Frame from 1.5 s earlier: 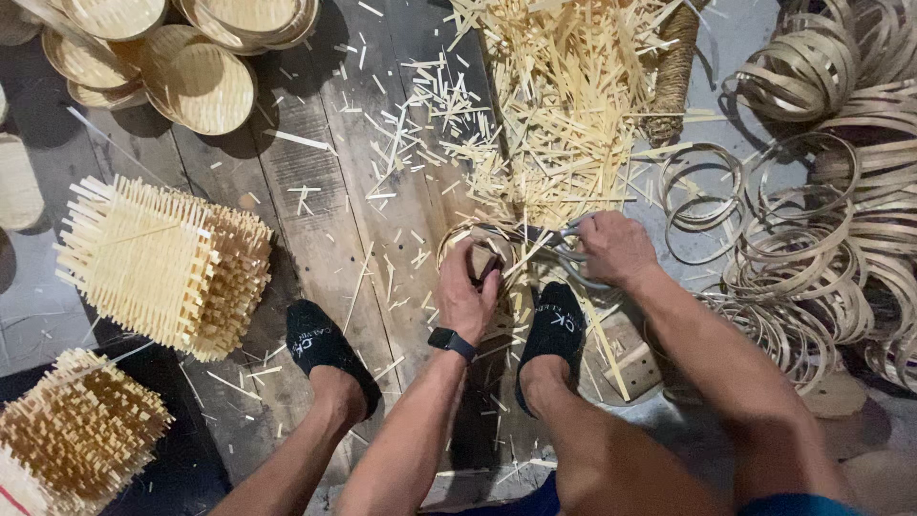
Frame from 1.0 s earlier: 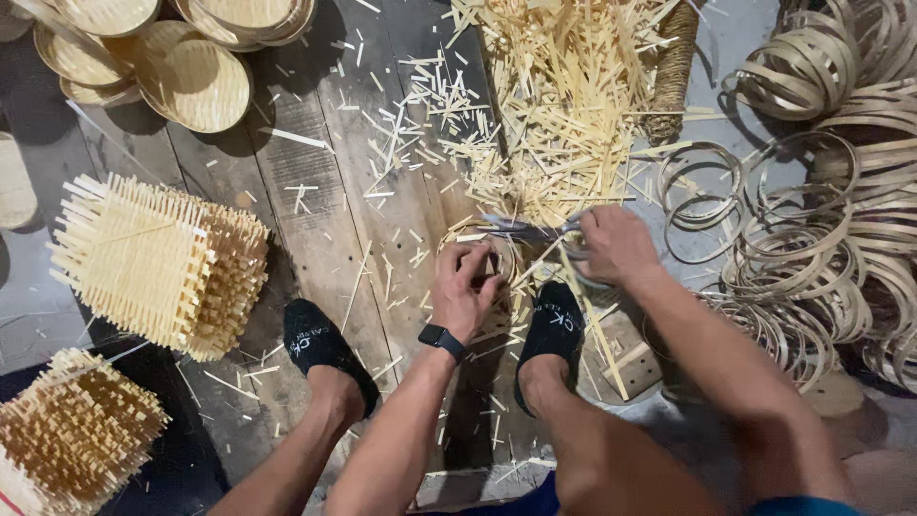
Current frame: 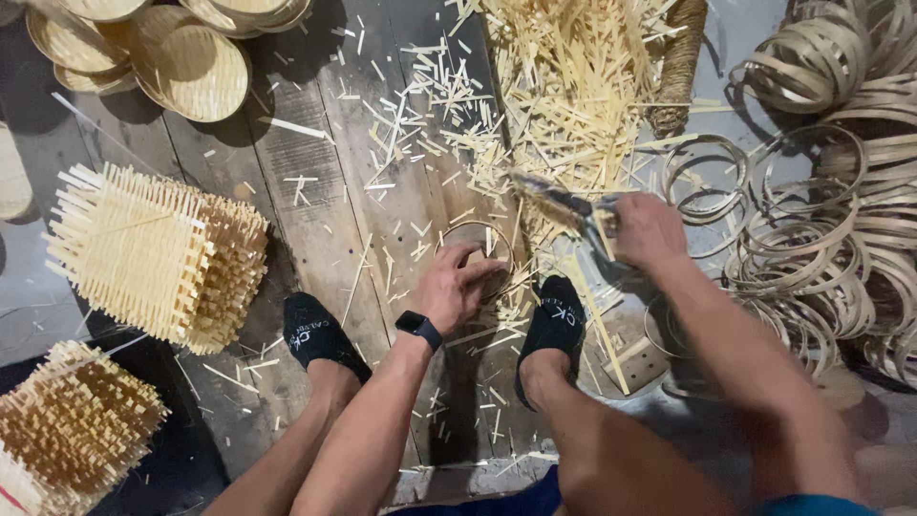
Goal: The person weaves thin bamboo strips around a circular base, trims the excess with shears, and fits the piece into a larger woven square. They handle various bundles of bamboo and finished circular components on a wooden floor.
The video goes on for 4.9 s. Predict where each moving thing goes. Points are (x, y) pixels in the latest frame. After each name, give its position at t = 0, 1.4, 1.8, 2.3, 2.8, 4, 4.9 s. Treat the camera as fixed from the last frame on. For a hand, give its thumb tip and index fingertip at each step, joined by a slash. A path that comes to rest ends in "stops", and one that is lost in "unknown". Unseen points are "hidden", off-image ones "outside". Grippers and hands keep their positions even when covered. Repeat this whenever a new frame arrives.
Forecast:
large metal shears: (580, 212) (602, 184) stops
round wooden mold with block handle: (477, 259) (475, 252) (492, 266) (502, 273) (493, 278) (459, 245) (453, 238)
woven bamboo mat: (126, 245) (126, 245) (126, 245) (126, 245) (126, 245) (126, 245) (57, 227)
left hand: (478, 284)/(500, 261) (452, 278)/(456, 282) (456, 281)/(453, 261) (469, 272)/(463, 250) (466, 259)/(469, 245) (289, 224)/(252, 198) (142, 269)/(133, 250)
right hand: (607, 225)/(610, 208) (504, 266)/(510, 269) (508, 265)/(517, 259) (500, 283)/(514, 264) (498, 281)/(494, 281) (489, 250)/(487, 260) (505, 243)/(498, 253)

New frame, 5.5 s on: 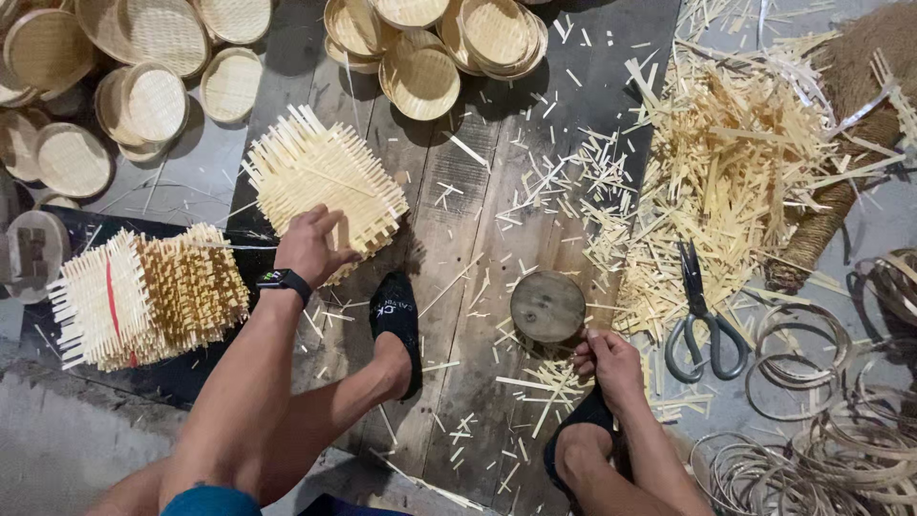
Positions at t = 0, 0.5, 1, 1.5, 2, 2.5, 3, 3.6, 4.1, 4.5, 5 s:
woven bamboo mat: (327, 183) (293, 153) (554, 306) (555, 303) (551, 298) (568, 298) (589, 313) stops
thin bamboo hoop: hidden hidden hidden hidden hidden hidden (808, 454) (686, 468) (624, 477) (623, 403) (599, 363)
left hand: (357, 259)/(337, 213) (272, 179)/(273, 173) (531, 377)/(541, 352) (511, 303)/(506, 296) (514, 304)/(508, 293) (512, 300)/(501, 282) (490, 279)/(476, 262) (662, 353)/(675, 351) (606, 320)/(634, 385) (599, 303)/(607, 348) (571, 282)/(558, 303)
right hand: (592, 332)/(581, 339) (596, 331)/(583, 335) (591, 331)/(594, 330) (587, 332)/(595, 334) (582, 327)/(589, 328) (668, 332)/(670, 327) (814, 426)/(825, 431) (701, 401)/(718, 390) (597, 417)/(614, 400) (608, 364)/(626, 358) (671, 316)/(650, 355)

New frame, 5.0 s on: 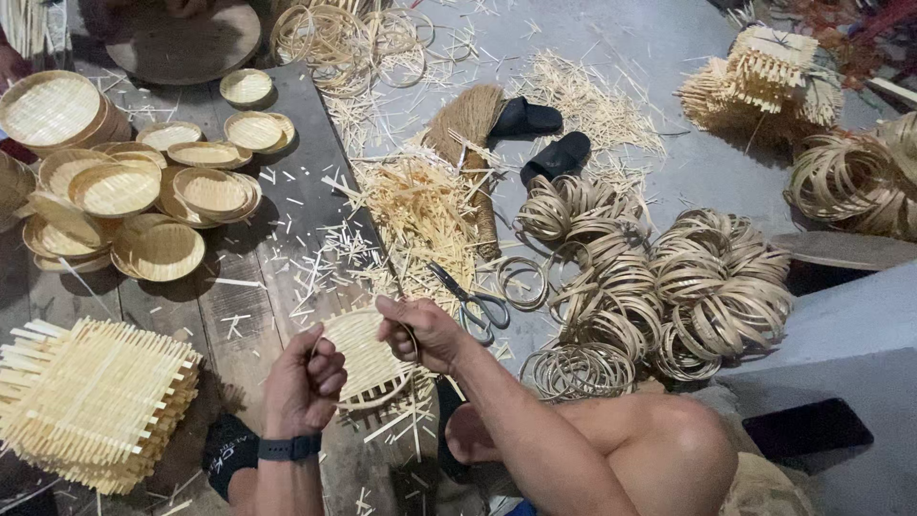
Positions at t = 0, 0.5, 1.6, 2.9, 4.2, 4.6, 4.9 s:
woven bamboo mat: (361, 358) (361, 358) (361, 358) (361, 358) (361, 358) (362, 332) (362, 333)
left hand: (318, 328)/(316, 347) (331, 329)/(338, 343) (331, 327)/(335, 350) (331, 358)/(322, 358) (330, 357)/(325, 357) (355, 323)/(355, 319) (356, 320)/(354, 324)
right hand: (381, 304)/(387, 335) (379, 315)/(394, 341) (394, 298)/(405, 320) (388, 331)/(391, 327) (386, 337)/(397, 332) (375, 383)/(371, 402) (375, 384)/(373, 407)

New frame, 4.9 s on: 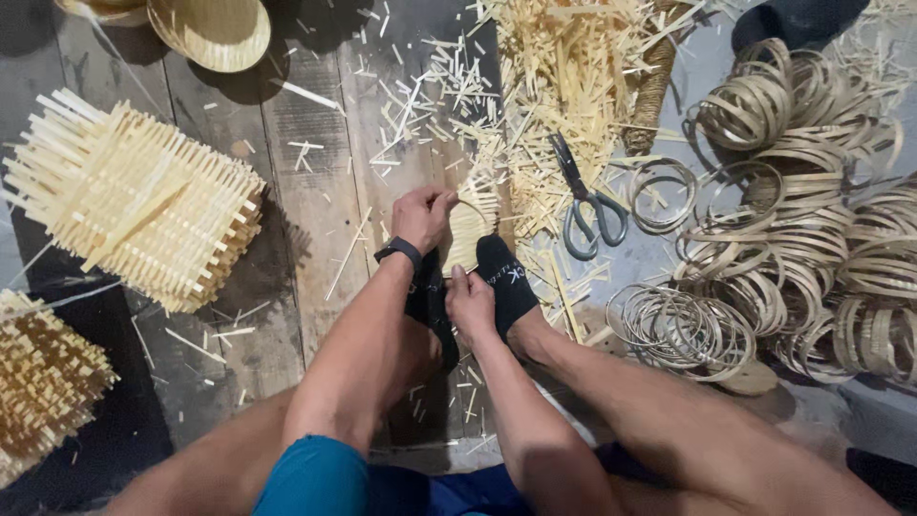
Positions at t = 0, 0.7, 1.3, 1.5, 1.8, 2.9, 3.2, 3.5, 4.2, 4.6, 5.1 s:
large metal shears: (582, 196) (582, 196) (582, 196) (586, 214) (570, 230) (528, 235) stops
round wooden mold with block handle: hidden hidden (444, 247) (454, 248) (465, 226) (469, 243) (472, 245) (462, 242) (462, 246) stops
woven bamboo mat: (461, 232) (455, 247) (458, 261) (469, 254) (475, 217) (473, 223) (479, 225) (471, 225) (471, 230) (472, 234) (472, 237)
left hand: (450, 196)/(446, 197) (437, 202)/(433, 208) (434, 298)/(449, 286) (454, 276)/(444, 238) (468, 258)/(467, 226) (462, 256)/(464, 227) (463, 263)/(466, 225) (476, 255)/(470, 221) (467, 271)/(464, 232) (472, 268)/(461, 230) (480, 268)/(466, 237)
right hand: (454, 270)/(447, 293) (479, 227)/(485, 232) (596, 241)/(607, 227) (585, 257)/(607, 230) (567, 281)/(577, 261) (539, 256)/(556, 240) (539, 251)/(550, 233) (537, 252)/(555, 229) (548, 243)/(558, 230) (554, 248)/(561, 236) (545, 241)/(561, 231)

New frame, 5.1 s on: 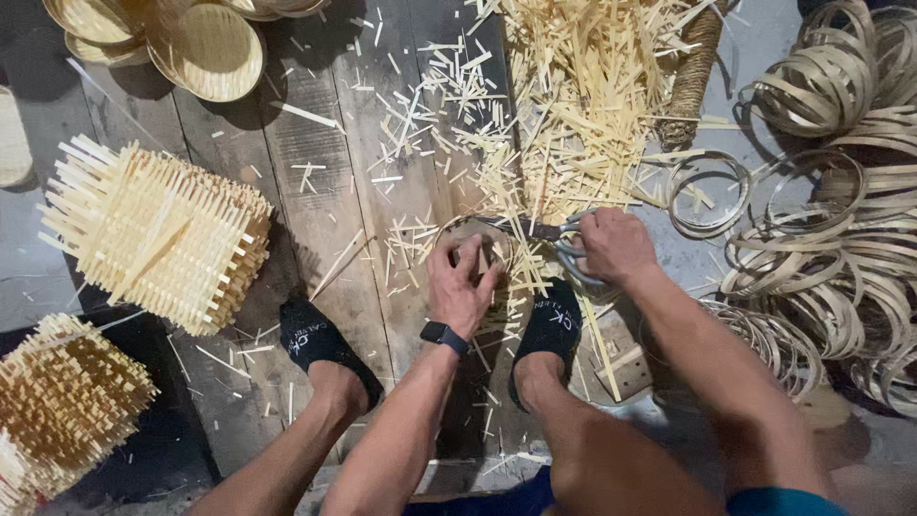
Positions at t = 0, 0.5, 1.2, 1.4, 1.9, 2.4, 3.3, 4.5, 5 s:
large metal shears: (545, 232) (542, 233) (540, 238) (581, 221) (622, 196) stops
round wooden mold with block handle: (474, 254) (482, 256) (484, 263) (480, 262) (485, 279) (485, 279) (471, 262) (502, 281) (467, 265)
woven bamboo mat: (473, 247) (478, 249) (478, 257) (476, 258) (485, 266) (484, 274) (472, 262) (290, 130) hidden
left hand: (496, 269)/(480, 238) (481, 276)/(499, 247) (471, 290)/(492, 269) (484, 289)/(501, 262) (473, 244)/(470, 233) (463, 245)/(462, 239) (451, 283)/(457, 284) (260, 154)/(298, 151) (452, 259)/(448, 251)
right hand: (572, 238)/(591, 226) (560, 251)/(588, 227) (567, 244)/(582, 230) (592, 246)/(600, 232) (519, 262)/(520, 247) (507, 261)/(512, 261) (498, 265)/(501, 273) (516, 277)/(510, 250) (505, 248)/(485, 262)

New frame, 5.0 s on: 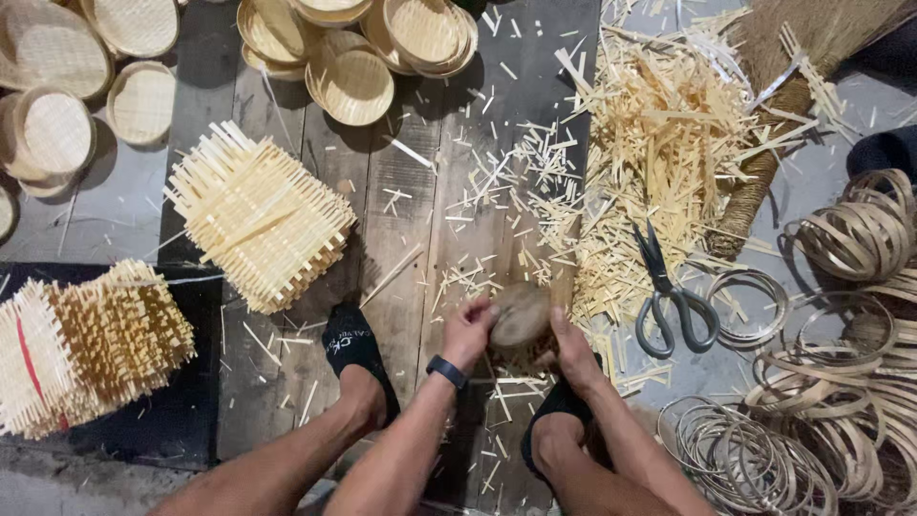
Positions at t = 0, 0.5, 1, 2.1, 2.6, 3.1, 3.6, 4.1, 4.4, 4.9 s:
woven bamboo mat: (259, 212) (264, 198) (265, 182) (517, 306) stops
thin bamboo hoop: hidden hidden hidden hidden hidden (795, 342) (622, 405) (582, 468) (567, 462) (560, 437)
left hand: (499, 309)/(495, 302) (323, 256)/(261, 201) (279, 199)/(285, 196) (480, 306)/(472, 294) (453, 300)/(426, 278) (424, 289)/(403, 269) (603, 315)/(623, 315) (560, 305)/(592, 374) (540, 298)/(545, 384) (513, 275)/(537, 362)
right hand: (556, 311)/(530, 320) (549, 319)/(539, 328) (567, 322)/(558, 329) (546, 320)/(552, 303) (723, 321)/(729, 311) (773, 348)/(767, 343) (700, 371)/(676, 324) (587, 413)/(576, 390) (554, 420)/(557, 404) (541, 386)/(547, 383)

